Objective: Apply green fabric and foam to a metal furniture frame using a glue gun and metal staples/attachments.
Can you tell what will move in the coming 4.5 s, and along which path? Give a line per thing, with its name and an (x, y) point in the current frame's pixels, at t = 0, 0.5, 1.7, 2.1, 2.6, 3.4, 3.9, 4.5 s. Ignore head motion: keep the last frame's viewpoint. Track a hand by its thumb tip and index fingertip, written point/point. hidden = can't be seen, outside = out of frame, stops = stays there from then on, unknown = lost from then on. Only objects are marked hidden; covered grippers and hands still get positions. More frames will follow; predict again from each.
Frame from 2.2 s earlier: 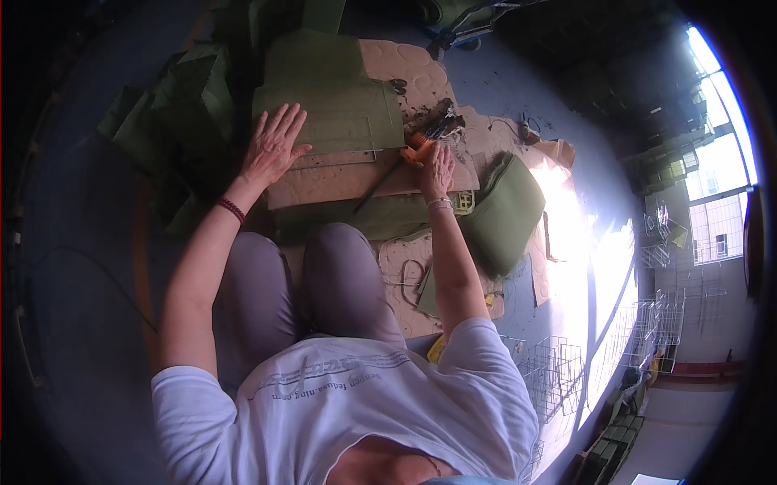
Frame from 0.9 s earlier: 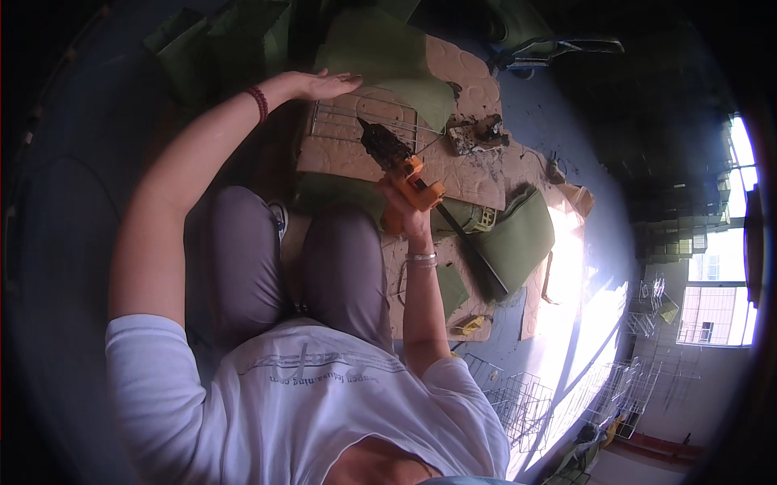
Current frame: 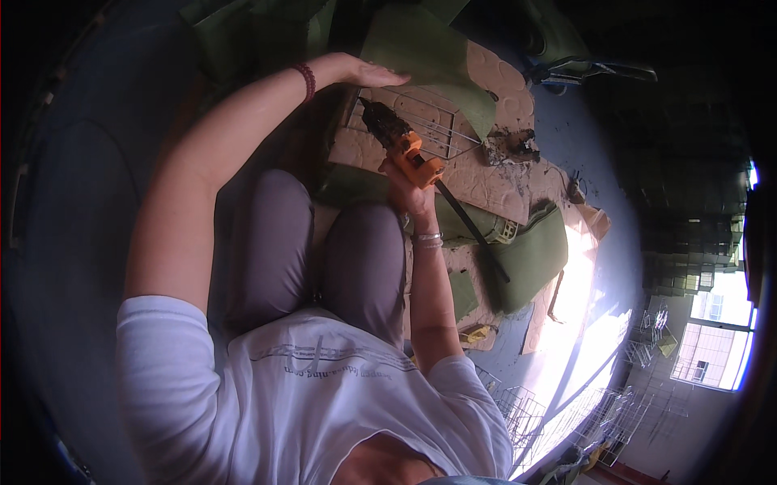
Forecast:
orange hot glue gun: (404, 147) (400, 145) (417, 155) (424, 159) (432, 165) (420, 156) (414, 151) (431, 162)
right hand: (389, 169)/(389, 163) (383, 167)/(382, 160) (399, 172)/(401, 166) (406, 177)/(407, 168) (413, 180)/(415, 169) (402, 173)/(402, 167) (396, 171)/(397, 166) (410, 181)/(412, 172)

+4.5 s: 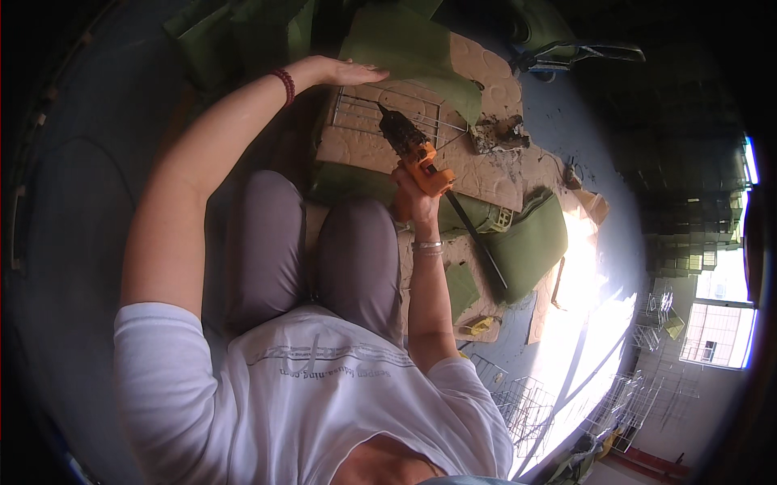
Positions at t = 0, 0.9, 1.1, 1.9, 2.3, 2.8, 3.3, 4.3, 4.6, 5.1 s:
orange hot glue gun: (419, 154) (426, 160) (429, 162) (430, 162) (434, 163) (442, 169) (448, 171) (459, 178) (464, 181) (471, 183)
right hand: (399, 174)/(400, 165) (407, 175)/(409, 164) (410, 177)/(412, 165) (409, 178)/(413, 165) (414, 179)/(418, 167) (424, 180)/(426, 171) (429, 183)/(432, 173) (441, 187)/(444, 176) (444, 187)/(448, 178) (450, 191)/(459, 180)

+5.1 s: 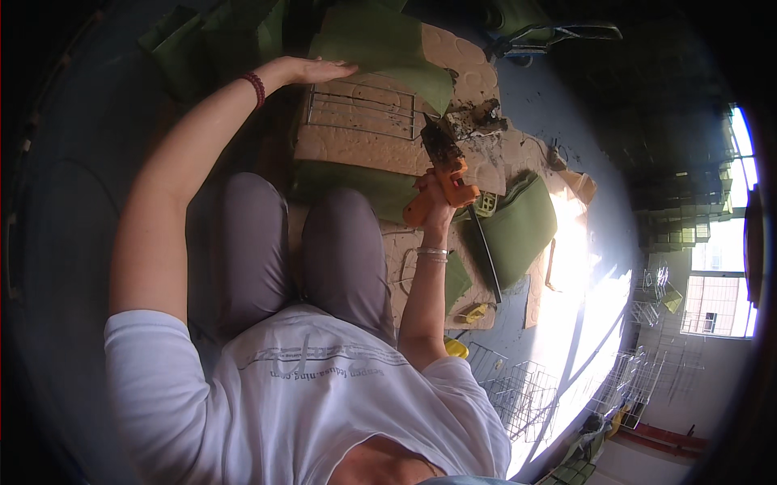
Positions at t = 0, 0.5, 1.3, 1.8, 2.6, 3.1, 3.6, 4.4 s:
orange hot glue gun: (450, 170) (460, 173) (456, 173) (457, 175) (447, 171) (440, 167) (432, 162) (414, 154)
right hand: (430, 179)/(438, 167) (439, 179)/(445, 171) (437, 180)/(444, 172) (437, 179)/(440, 173) (429, 177)/(433, 167) (420, 177)/(424, 168) (411, 175)/(415, 164) (395, 171)/(401, 160)

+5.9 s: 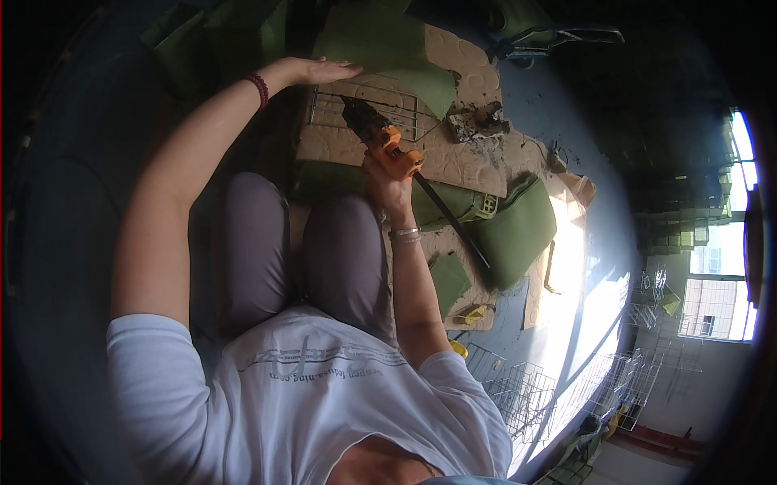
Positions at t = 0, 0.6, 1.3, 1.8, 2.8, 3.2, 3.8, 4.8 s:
orange hot glue gun: (384, 139) (364, 132) (370, 134) (457, 176) (458, 179) (455, 177) (466, 192) (429, 176)
flat green fabric sheet: (380, 50) (381, 50) (382, 51) (385, 52) (382, 50) (382, 57) (381, 68) (388, 67)
right hand: (366, 161)/(368, 155) (351, 157)/(354, 148) (354, 165)/(356, 153) (431, 181)/(435, 173) (437, 185)/(447, 179) (434, 184)/(441, 176) (466, 189)/(457, 173) (417, 181)/(411, 165)

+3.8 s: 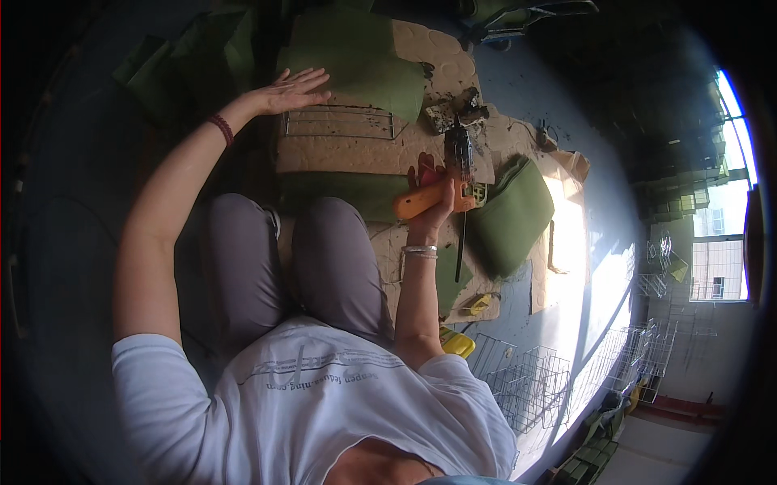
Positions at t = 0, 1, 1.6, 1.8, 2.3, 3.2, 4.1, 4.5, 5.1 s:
orange hot glue gun: (452, 184) (414, 173) (400, 170) (409, 171) (458, 165) (454, 129) stops
right hand: (451, 181)/(441, 166) (400, 180)/(393, 164) (386, 172)/(378, 160) (395, 171)/(390, 159) (442, 163)/(443, 158) (432, 127)/(437, 123) (433, 118)/(429, 117) (430, 113)/(427, 114) (431, 112)/(426, 113)

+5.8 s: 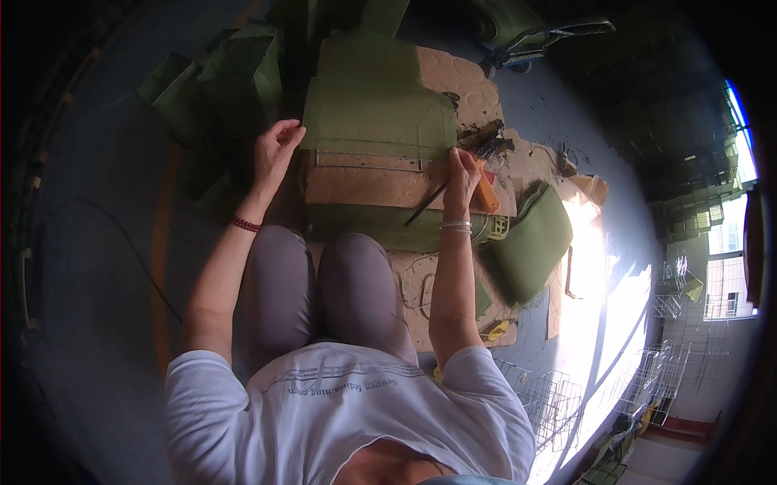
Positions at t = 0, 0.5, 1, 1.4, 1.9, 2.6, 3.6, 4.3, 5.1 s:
left hand: (304, 129)/(302, 126) (343, 142)/(340, 105) (341, 149)/(339, 110) (365, 135)/(363, 98) (364, 146)/(367, 109) (378, 146)/(382, 111) (375, 143)/(380, 112) (375, 143)/(378, 113) (373, 132)/(373, 100)
right hand: (457, 149)/(453, 149) (326, 164)/(340, 126) (386, 164)/(411, 130) (363, 166)/(388, 124) (385, 162)/(414, 125) (380, 163)/(413, 122) (363, 167)/(387, 117) (396, 165)/(429, 120) (377, 164)/(404, 121)

